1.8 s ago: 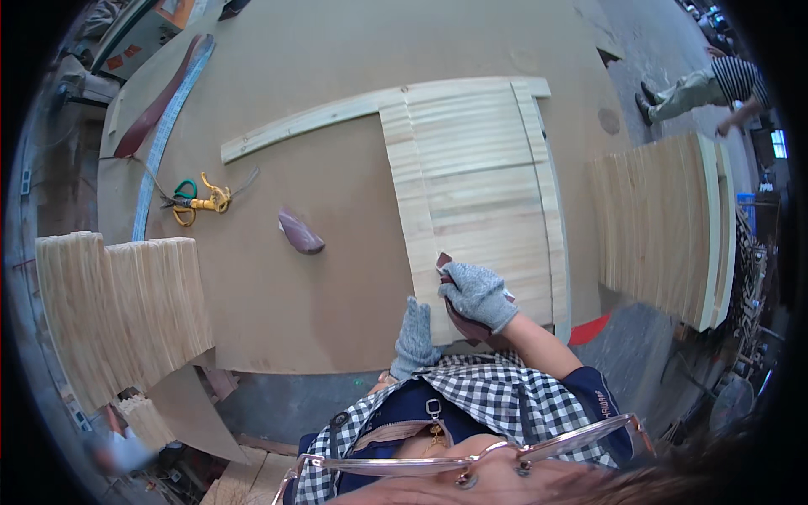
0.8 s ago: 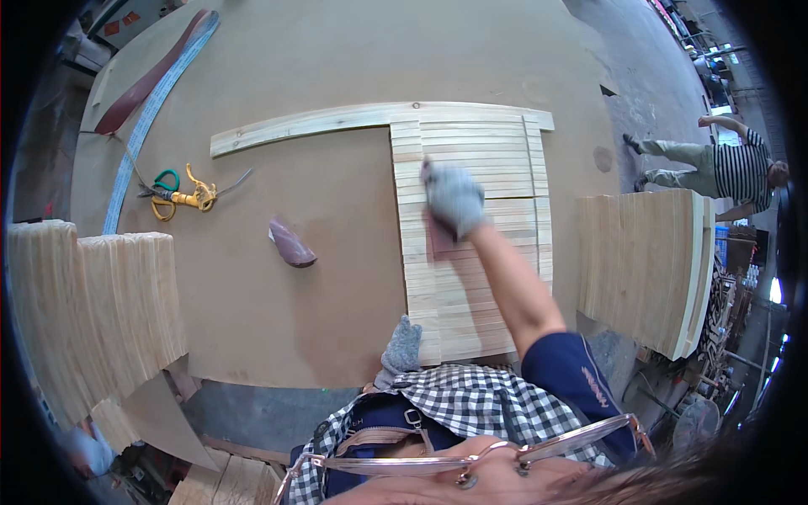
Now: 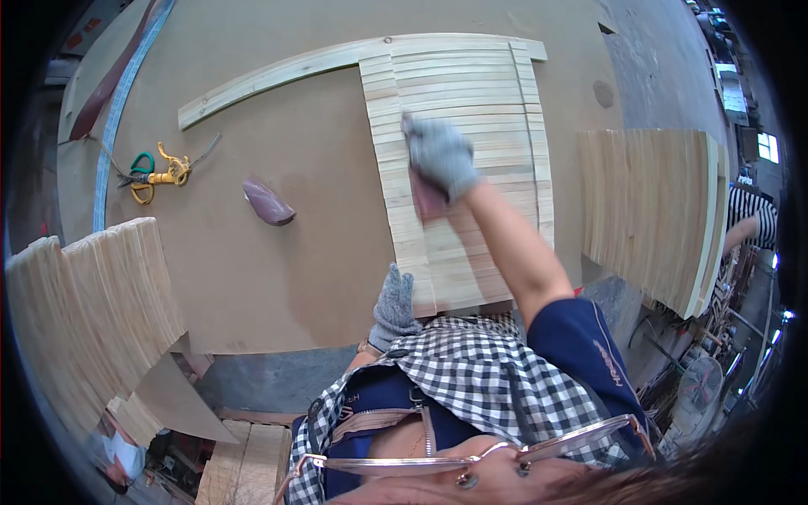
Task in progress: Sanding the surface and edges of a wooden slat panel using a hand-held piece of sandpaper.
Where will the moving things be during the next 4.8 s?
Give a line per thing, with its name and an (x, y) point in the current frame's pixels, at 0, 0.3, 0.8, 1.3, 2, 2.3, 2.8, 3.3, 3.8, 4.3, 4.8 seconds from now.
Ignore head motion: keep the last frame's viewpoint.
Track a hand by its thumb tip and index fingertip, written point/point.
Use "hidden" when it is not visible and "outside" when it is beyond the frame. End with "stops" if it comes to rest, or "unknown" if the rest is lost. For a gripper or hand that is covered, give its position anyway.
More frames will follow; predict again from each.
large folded maroon sandpaper: (425, 183) (454, 258) (455, 335) (441, 330) (469, 338) (427, 281) (418, 243) (411, 209) (417, 245) (432, 276) (396, 68)
left hand: (430, 315)/(404, 274) (428, 313)/(401, 274) (433, 305)/(395, 260) (426, 294)/(388, 253) (431, 295)/(386, 253) (427, 292)/(386, 252) (427, 290)/(392, 250) (434, 292)/(392, 251) (430, 295)/(397, 256) (422, 290)/(396, 258) (423, 275)/(398, 239)
right hand: (407, 134)/(409, 134) (436, 214)/(438, 206) (448, 291)/(443, 273) (433, 290)/(434, 282) (467, 303)/(468, 296) (427, 243)/(429, 238) (425, 218)/(430, 197) (424, 189)/(426, 174) (429, 211)/(428, 194) (433, 238)/(430, 216) (392, 29)/(395, 24)

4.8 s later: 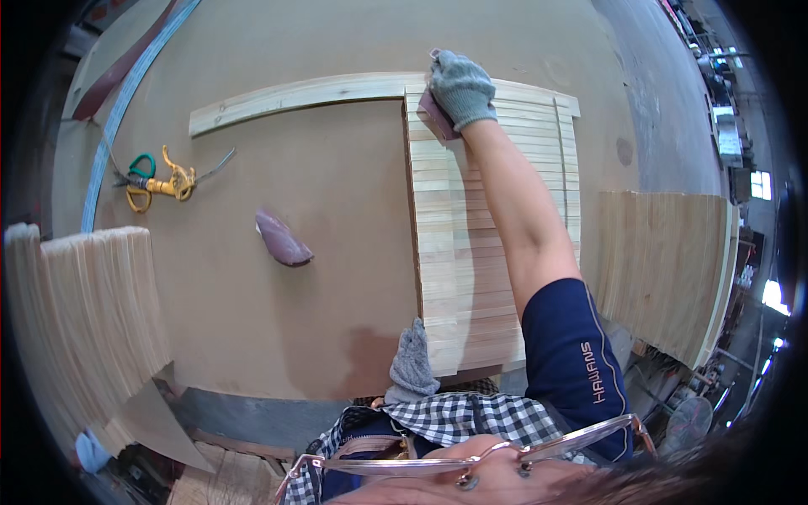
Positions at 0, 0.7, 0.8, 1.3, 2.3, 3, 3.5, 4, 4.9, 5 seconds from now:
large folded maroon sandpaper: (436, 110) (503, 266) (484, 122) (442, 208) (358, 53) (412, 100) (391, 81) (430, 144) (438, 211) (436, 234)
left hand: (435, 330)/(414, 292) (446, 353)/(426, 324) (451, 357)/(430, 329) (450, 357)/(439, 333) (450, 356)/(439, 332) (455, 361)/(441, 333) stops
right hand: (438, 66)/(441, 61) (502, 231)/(493, 228) (460, 129)/(438, 125) (433, 234)/(432, 222) (371, 69)/(371, 63) (414, 121)/(413, 112) (395, 110)/(384, 104) (431, 183)/(417, 174) (445, 229)/(434, 220) (443, 270)/(432, 260)

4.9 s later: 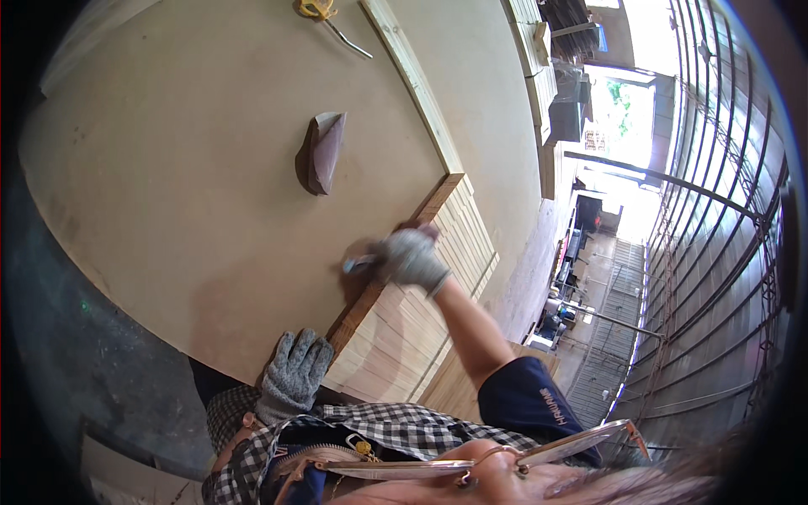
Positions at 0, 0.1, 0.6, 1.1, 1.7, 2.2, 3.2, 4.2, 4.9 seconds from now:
large folded maroon sandpaper: (394, 250) (386, 264) (446, 171) (449, 177) (377, 276) (467, 175) (466, 168) (343, 262) (374, 236)
left hand: (317, 382)/(325, 349) (316, 381)/(324, 349) (315, 385)/(323, 352) (319, 379)/(326, 347) (315, 381)/(325, 350) (320, 384)/(327, 349) (316, 378)/(317, 360) (329, 344)/(321, 338) (343, 348)/(333, 342)
right hand: (388, 266)/(382, 253) (366, 294)/(360, 280) (436, 185)/(437, 176) (430, 191)/(426, 186) (351, 315)/(349, 304) (435, 192)/(432, 188) (441, 176)/(436, 172) (332, 275)/(338, 264) (364, 253)/(353, 250)

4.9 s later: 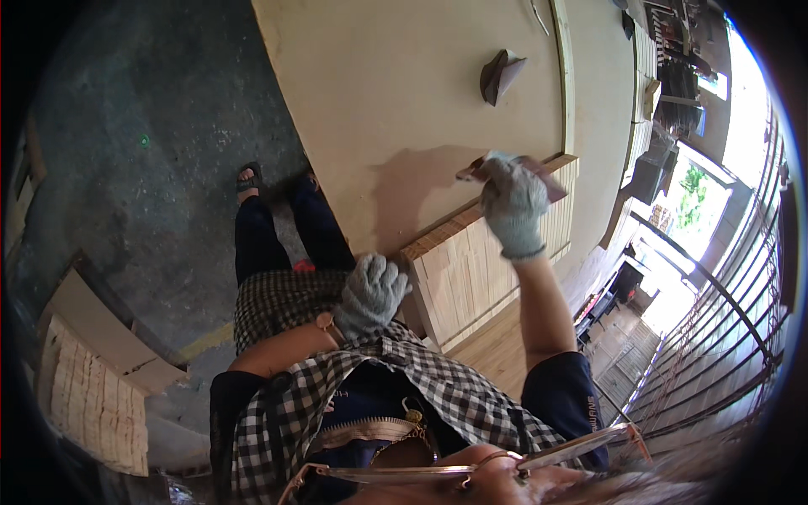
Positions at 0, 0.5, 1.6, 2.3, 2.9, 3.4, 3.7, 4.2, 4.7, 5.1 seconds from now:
large folded maroon sandpaper: (508, 174) (419, 241) (485, 211) (441, 230) (498, 199) (519, 189) (439, 229) (502, 193) (531, 239) (547, 179)
left hand: (400, 286)/(394, 275) (418, 293)/(425, 282) (435, 290)/(443, 280) (429, 290)/(437, 281) (431, 292)/(438, 282) (427, 294)/(439, 281) (417, 285)/(425, 274) (409, 306)/(424, 296) (382, 303)/(402, 289) (366, 258)/(403, 203)
right hand: (489, 187)/(480, 179) (391, 266)/(385, 255) (471, 211)/(466, 211) (419, 251)/(412, 246) (474, 210)/(468, 208) (486, 191)/(485, 186) (410, 247)/(414, 241) (476, 200)/(479, 194) (515, 246)/(527, 232) (531, 166)/(538, 157)

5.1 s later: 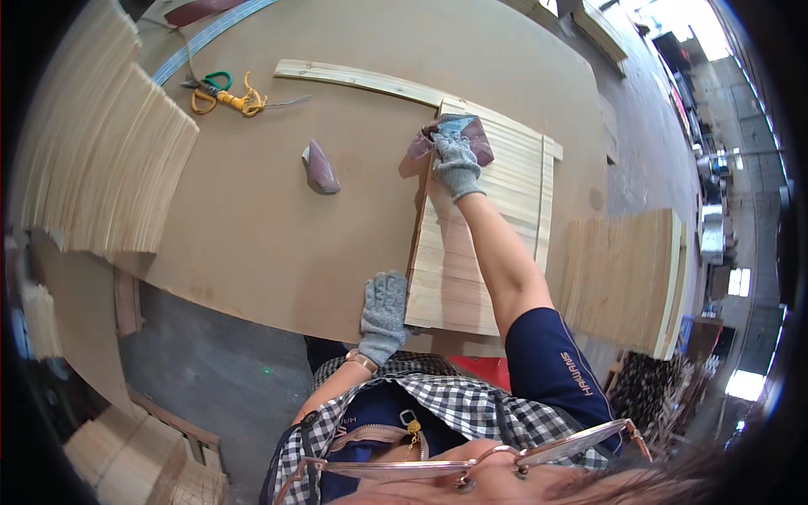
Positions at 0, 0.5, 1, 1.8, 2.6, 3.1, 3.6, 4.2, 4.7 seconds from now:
large folded maroon sandpaper: (454, 140) (425, 271) (383, 151) (327, 214) stops
yellow air blow gun: (246, 102) (246, 102) (246, 102) (260, 89) (428, 373) (427, 380) (440, 364) (427, 334) (438, 285)
left hand: (418, 322)/(395, 278) (417, 314)/(407, 277) (391, 304)/(389, 266) (248, 101)/(250, 92) (384, 339)/(400, 329) (429, 310)/(447, 269) (423, 316)/(447, 282) (434, 265)/(442, 225) (437, 216)/(434, 174)
right hand: (434, 152)/(430, 139) (406, 299)/(406, 273) (399, 144)/(401, 124) (344, 295)/(352, 282) (431, 346)/(420, 336) (418, 350)/(404, 352) (419, 334)/(406, 339) (410, 310)/(393, 310) (420, 264)/(410, 270)

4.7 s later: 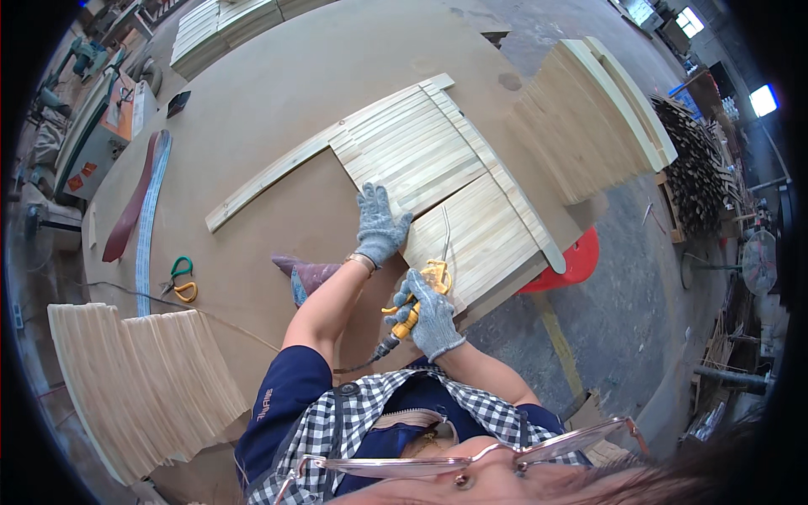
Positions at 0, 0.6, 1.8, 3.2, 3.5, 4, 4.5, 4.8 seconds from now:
yellow air blow gun: (427, 287) (411, 278) (398, 231) (392, 270) (397, 274) (400, 272) (395, 298) (392, 299)
left hand: (409, 217)/(379, 189) (381, 186)/(368, 164) (347, 157)/(333, 150) (335, 110)/(327, 105) (361, 124)/(340, 109) (363, 142)/(364, 118) (360, 137)/(356, 119) (370, 145)/(361, 125)
right hand: (413, 274)/(410, 283) (401, 272)/(400, 282) (390, 240)/(385, 252) (397, 284)/(388, 289) (395, 282)/(386, 285) (395, 283)/(386, 281) (383, 305)/(376, 301) (363, 309)/(358, 310)

